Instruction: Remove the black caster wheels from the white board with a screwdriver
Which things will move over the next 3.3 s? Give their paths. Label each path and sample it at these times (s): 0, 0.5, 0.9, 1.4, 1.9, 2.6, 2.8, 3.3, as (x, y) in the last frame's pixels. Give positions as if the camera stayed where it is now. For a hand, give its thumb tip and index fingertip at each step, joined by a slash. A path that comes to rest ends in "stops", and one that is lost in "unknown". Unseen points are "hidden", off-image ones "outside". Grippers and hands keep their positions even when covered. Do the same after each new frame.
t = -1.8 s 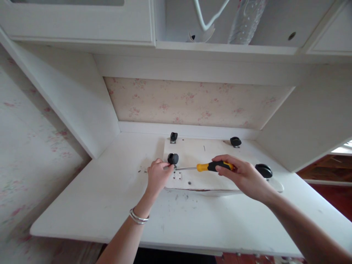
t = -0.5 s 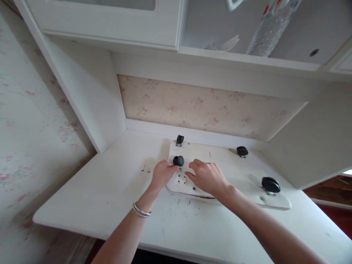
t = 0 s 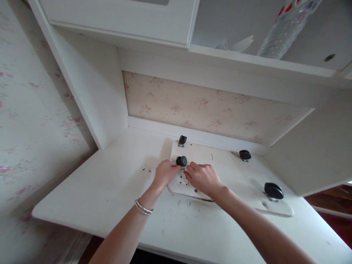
yellow and black screwdriver: hidden hidden hidden hidden (214, 196) (210, 197) (207, 198) (210, 199)
right hand: (188, 172)/(190, 173) (188, 171)/(190, 173) (190, 171)/(190, 174) (189, 171)/(189, 174) (191, 168)/(186, 171) (186, 170)/(183, 171) (184, 170)/(183, 173) (191, 165)/(189, 167)

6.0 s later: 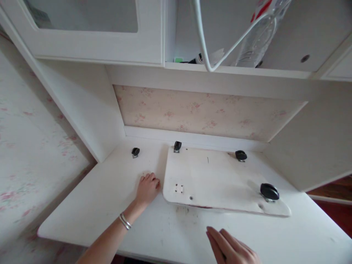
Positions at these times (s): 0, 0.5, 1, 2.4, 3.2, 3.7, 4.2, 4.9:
yellow and black screwdriver: hidden (247, 231) (257, 193) (196, 138) (179, 137) (173, 138) (175, 136) (176, 136)
left hand: (158, 183)/(159, 186) (144, 178)/(145, 180) (153, 191)/(155, 191) (164, 176)/(166, 183) (166, 177)/(166, 185) (156, 170)/(162, 175) (160, 174)/(162, 174) (165, 177)/(164, 173)

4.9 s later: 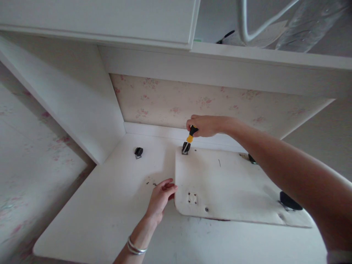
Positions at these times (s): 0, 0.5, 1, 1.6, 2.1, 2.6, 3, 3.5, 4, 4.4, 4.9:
left hand: (177, 186)/(174, 180) (177, 187)/(174, 180) (177, 187)/(175, 180) (178, 187)/(175, 181) (177, 186)/(176, 181) (174, 185)/(174, 185) (166, 192)/(167, 191) (149, 203)/(150, 203) (144, 207)/(145, 207) stops
right hand: (194, 136)/(188, 132) (186, 131)/(183, 129) stops

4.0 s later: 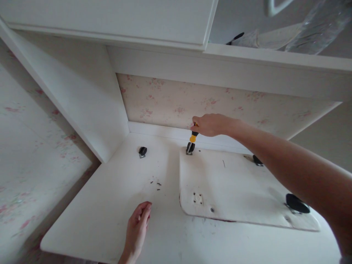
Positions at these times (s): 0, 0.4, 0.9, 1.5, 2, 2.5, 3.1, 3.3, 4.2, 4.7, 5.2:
yellow and black screwdriver: (193, 139) (195, 139) (194, 139) (195, 140) (197, 139) (198, 141) (201, 143) (201, 144) (212, 149) (235, 187) (239, 197)
left hand: (150, 206)/(150, 207) (151, 207)/(151, 206) (152, 208)/(152, 206) (153, 208)/(153, 206) (153, 209)/(153, 206) (153, 208)/(154, 206) (154, 209)/(154, 207) (153, 210)/(153, 206) (158, 208)/(158, 207) (186, 167)/(187, 166) (184, 157)/(189, 156)
right hand: (192, 129)/(194, 127) (194, 130)/(196, 129) (193, 132)/(190, 129) (191, 131)/(193, 125) (194, 128)/(195, 125) (199, 134)/(197, 133) (201, 137)/(199, 131) (205, 137)/(197, 135) (227, 149)/(214, 149) (248, 198)/(243, 189) unknown

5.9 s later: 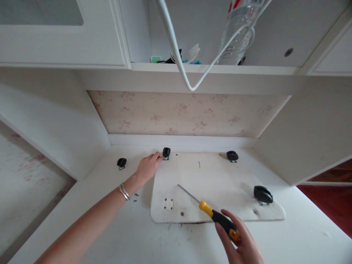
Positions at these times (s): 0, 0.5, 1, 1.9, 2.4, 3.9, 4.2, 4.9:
yellow and black screwdriver: (208, 210) (212, 188) (176, 148) (172, 146) (178, 147) (164, 145) stops
left hand: (156, 162)/(162, 160) (135, 198)/(137, 197) (131, 206)/(134, 204) (131, 206)/(133, 205) (136, 206)/(137, 204) (150, 200)/(146, 211) stops
right hand: (218, 228)/(220, 213) (228, 183)/(224, 179) (179, 137)/(183, 137) (174, 135)/(179, 136) (184, 136)/(187, 139) (165, 140)/(165, 141) (162, 136)/(170, 136) (163, 136)/(170, 135)

